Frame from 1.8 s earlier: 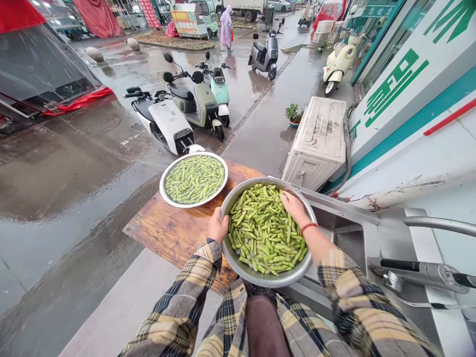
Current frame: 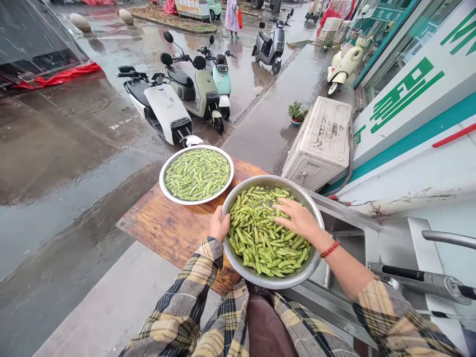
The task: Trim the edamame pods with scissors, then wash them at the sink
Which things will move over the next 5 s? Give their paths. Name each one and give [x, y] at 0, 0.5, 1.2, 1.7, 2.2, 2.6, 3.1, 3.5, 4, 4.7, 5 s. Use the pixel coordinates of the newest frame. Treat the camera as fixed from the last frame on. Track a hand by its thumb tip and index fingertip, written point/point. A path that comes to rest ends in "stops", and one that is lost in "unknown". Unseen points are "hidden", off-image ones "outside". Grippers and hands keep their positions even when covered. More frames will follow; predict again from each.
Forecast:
large steel basin of edamame pods: [272, 232] [265, 254] [190, 293] [180, 288] [179, 278] stops
left hand: [229, 215]/[228, 211] [212, 248]/[209, 248] [131, 329]/[126, 339] [142, 306]/[128, 298] [178, 270]/[173, 252] [199, 259]/[182, 250] [175, 245]/[169, 238] [202, 283]/[186, 255] [196, 280]/[192, 258] [210, 302]/[203, 262] [188, 278]/[189, 253]
right hand: [277, 217]/[273, 205] [295, 223]/[294, 218] [224, 235]/[224, 232] [221, 229]/[216, 221] [190, 258]/[185, 246] [183, 249]/[187, 238] [187, 233]/[186, 225] [202, 275]/[194, 255] [195, 266]/[187, 257] [220, 287]/[200, 270] [206, 256]/[195, 253]

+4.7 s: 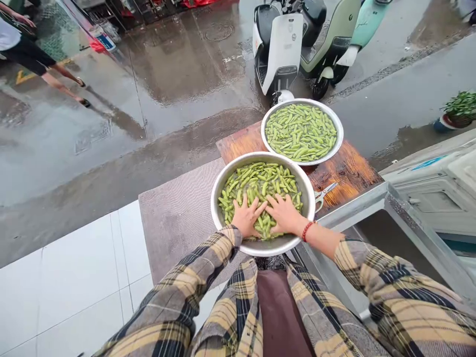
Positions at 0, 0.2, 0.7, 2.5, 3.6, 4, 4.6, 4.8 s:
large steel basin of edamame pods: [263, 203] [263, 203] [263, 203] outside outside outside outside outside
left hand: [259, 236]/[268, 205] [253, 208]/[261, 190] [253, 218]/[260, 197] unknown
right hand: [272, 233]/[262, 209] [273, 202]/[265, 194] [267, 212]/[258, 195] outside outside [402, 353]/[392, 323] outside/[391, 348] outside/[378, 352]

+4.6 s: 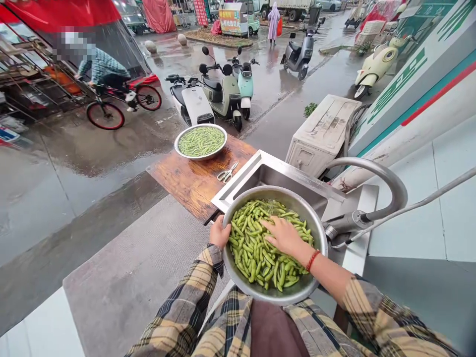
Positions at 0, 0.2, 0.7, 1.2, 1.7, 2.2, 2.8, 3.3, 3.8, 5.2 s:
large steel basin of edamame pods: [274, 244] [273, 243] [274, 243] [275, 241] [276, 242] [275, 240] [274, 240] [274, 239] [272, 235] [269, 234]
right hand: [265, 236]/[261, 221] [261, 237]/[257, 228] [263, 208]/[264, 199] [253, 227]/[254, 220] [243, 215]/[248, 207] [255, 228]/[259, 222] [254, 258]/[247, 241] [255, 227]/[256, 218] [248, 229]/[244, 220] [271, 264]/[256, 249]

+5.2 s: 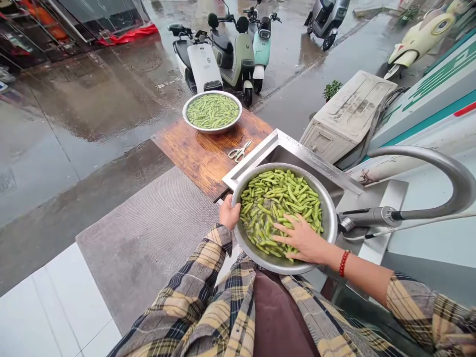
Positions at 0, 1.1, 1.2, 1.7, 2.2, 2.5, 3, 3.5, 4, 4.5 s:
large steel basin of edamame pods: [284, 218] [282, 216] [282, 216] [280, 216] [278, 214] [278, 214] [273, 212] [271, 214] stops
right hand: [284, 247]/[270, 231] [288, 230]/[275, 214] [294, 246]/[274, 228] [295, 213]/[295, 193] [288, 209]/[289, 198] [280, 249]/[275, 218] [293, 225]/[287, 207] unknown

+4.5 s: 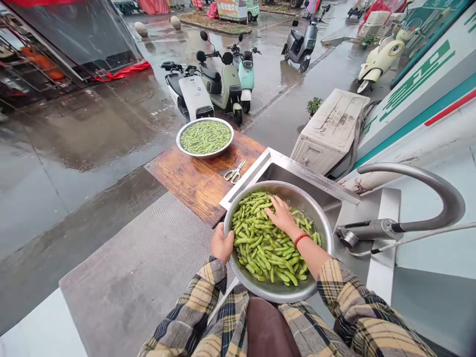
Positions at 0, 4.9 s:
large steel basin of edamame pods: [278, 241] [295, 227]
left hand: [232, 232]/[230, 228] [282, 200]/[278, 194]
right hand: [270, 210]/[272, 196] [295, 199]/[293, 188]

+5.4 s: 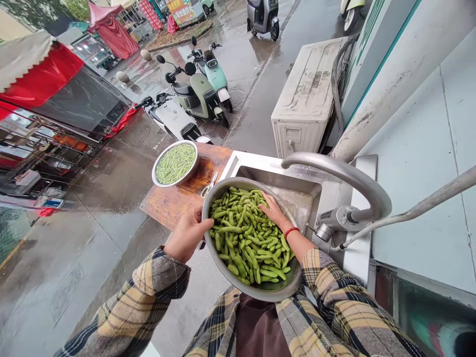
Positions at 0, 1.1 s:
large steel basin of edamame pods: [251, 239] [260, 235]
left hand: [217, 223]/[221, 211] [234, 216]/[232, 211]

